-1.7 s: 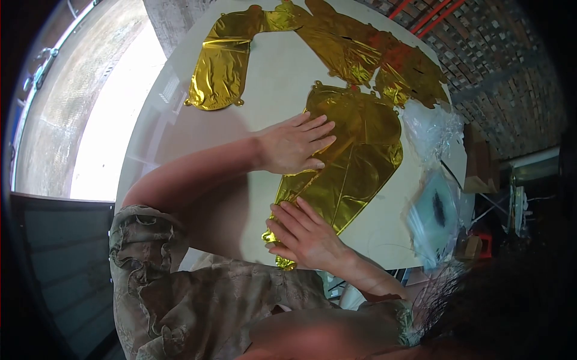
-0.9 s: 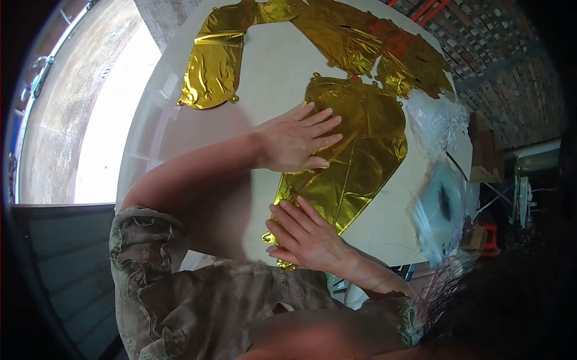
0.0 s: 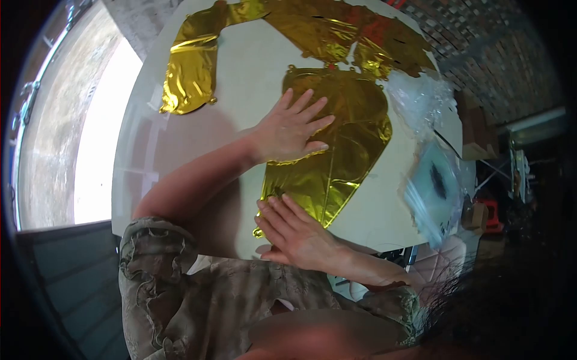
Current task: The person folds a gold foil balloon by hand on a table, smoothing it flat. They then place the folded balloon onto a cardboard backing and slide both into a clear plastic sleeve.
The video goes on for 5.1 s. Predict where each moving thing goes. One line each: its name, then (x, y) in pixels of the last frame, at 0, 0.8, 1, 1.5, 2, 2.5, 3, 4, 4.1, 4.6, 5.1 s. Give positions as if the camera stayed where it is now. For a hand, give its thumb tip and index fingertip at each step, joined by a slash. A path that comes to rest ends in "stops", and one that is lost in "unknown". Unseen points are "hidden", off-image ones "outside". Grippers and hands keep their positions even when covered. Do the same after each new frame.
gold foil balloon: (329, 155) (326, 157) (326, 159) (311, 159) (309, 157) (307, 162) (303, 163) (299, 157) (298, 157) (294, 164) (296, 157)
left hand: (324, 147)/(332, 117) (324, 145)/(330, 115) (324, 145)/(330, 115) (307, 145)/(317, 121) (319, 141)/(337, 121) (317, 140)/(334, 116) (317, 139)/(333, 105) (271, 78)/(261, 45) (262, 67)/(254, 40) (288, 111)/(272, 110) (322, 121)/(334, 104)
right hand: (263, 255)/(261, 219) (381, 121)/(388, 120) (383, 114)/(384, 112) (377, 89)/(369, 85) (331, 89)/(335, 82) (353, 106)/(360, 92) (324, 118)/(335, 98) (317, 122)/(334, 97) (330, 117)/(338, 96) (309, 154)/(319, 124) (299, 167)/(307, 134)

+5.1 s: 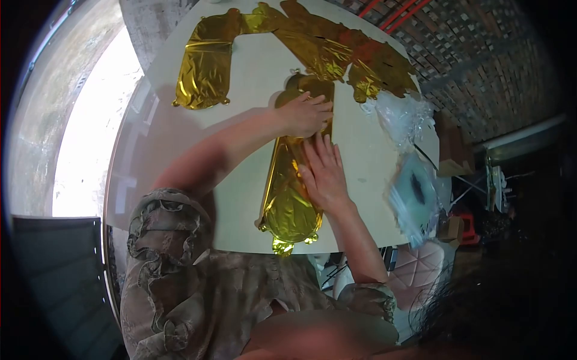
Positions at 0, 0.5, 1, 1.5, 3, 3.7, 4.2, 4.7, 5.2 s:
left hand: (321, 130)/(331, 116) (334, 135)/(342, 120) (333, 135)/(341, 119) (327, 90)/(319, 82) (338, 109)/(332, 115) (352, 108)/(335, 113) (307, 107)/(295, 72) (331, 120)/(329, 111) (321, 130)/(324, 110)
right hand: (302, 168)/(310, 139) (304, 198)/(310, 163) (298, 264)/(295, 231) (312, 151)/(329, 123) (310, 153)/(324, 125) (310, 153)/(327, 123) (310, 153)/(324, 123) (312, 154)/(316, 137) (311, 153)/(324, 127)

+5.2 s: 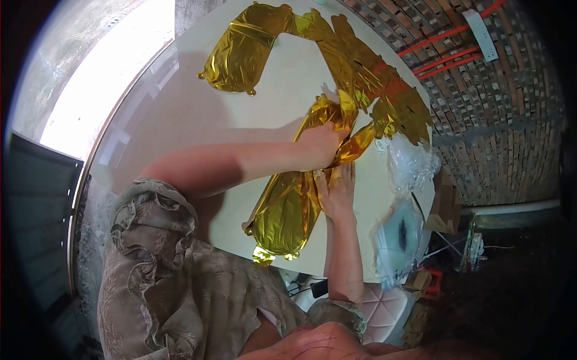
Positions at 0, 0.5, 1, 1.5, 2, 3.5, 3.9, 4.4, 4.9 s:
left hand: (334, 152)/(343, 134) (336, 153)/(344, 133) (313, 147)/(314, 137) (329, 141)/(343, 129) (320, 138)/(334, 125) (345, 131)/(353, 125) (345, 131)/(355, 123) (354, 117)/(361, 106) (300, 124)/(286, 108)
right hand: (318, 171)/(338, 151) (318, 172)/(340, 150) (315, 172)/(337, 147) (315, 172)/(341, 147) (322, 170)/(342, 146) (283, 247)/(305, 212) (319, 225)/(332, 199) (317, 162)/(341, 143) unknown

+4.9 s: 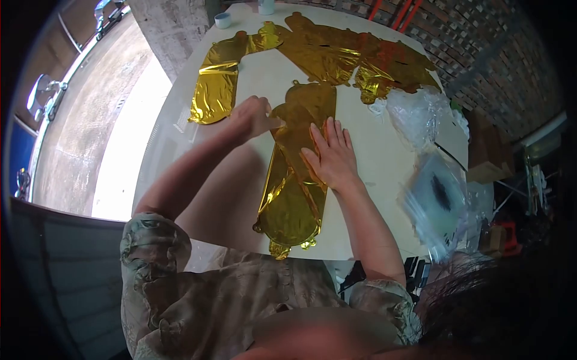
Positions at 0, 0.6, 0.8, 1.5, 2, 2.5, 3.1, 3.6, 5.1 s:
left hand: (280, 123)/(265, 115) (287, 121)/(272, 105) (294, 131)/(288, 112) (292, 153)/(309, 142) (290, 135)/(300, 119) (299, 144)/(310, 126) (291, 157)/(300, 130) (291, 94)/(282, 91) (305, 93)/(305, 87)

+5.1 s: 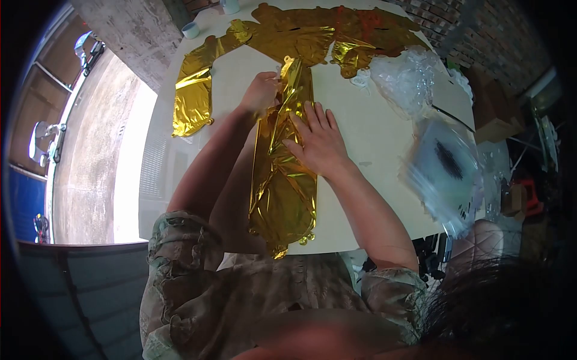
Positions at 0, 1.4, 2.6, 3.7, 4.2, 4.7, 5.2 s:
gold foil balloon: (285, 157) (285, 156) (283, 157) (282, 157) (272, 156) (276, 160) (277, 162)
left hand: (279, 81)/(278, 76) (288, 108)/(299, 91) unknown
right hand: (288, 140)/(296, 112) (288, 141)/(296, 112) (290, 149)/(292, 117) (322, 204)/(303, 181) (259, 243)/(233, 199) (278, 253)/(268, 231) (284, 241)/(272, 223)

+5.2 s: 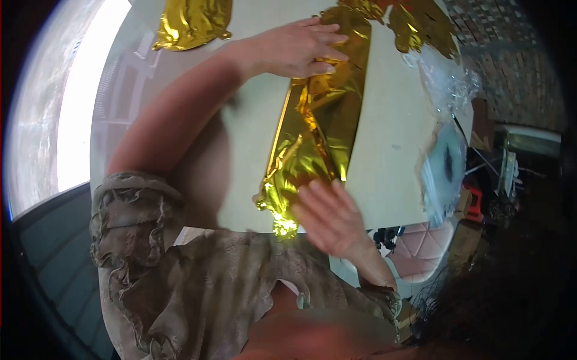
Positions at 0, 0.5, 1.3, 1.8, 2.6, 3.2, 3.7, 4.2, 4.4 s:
gold foil balloon: (318, 121) (319, 119) (319, 117) (313, 118) (317, 115) (325, 115) (345, 49) (344, 54) (347, 56)
right hand: (307, 219)/(301, 200) (361, 171)/(346, 148) (330, 190)/(324, 154) (318, 164)/(316, 114) (359, 142)/(338, 116) (344, 136)/(324, 105) (363, 67)/(349, 75) stops

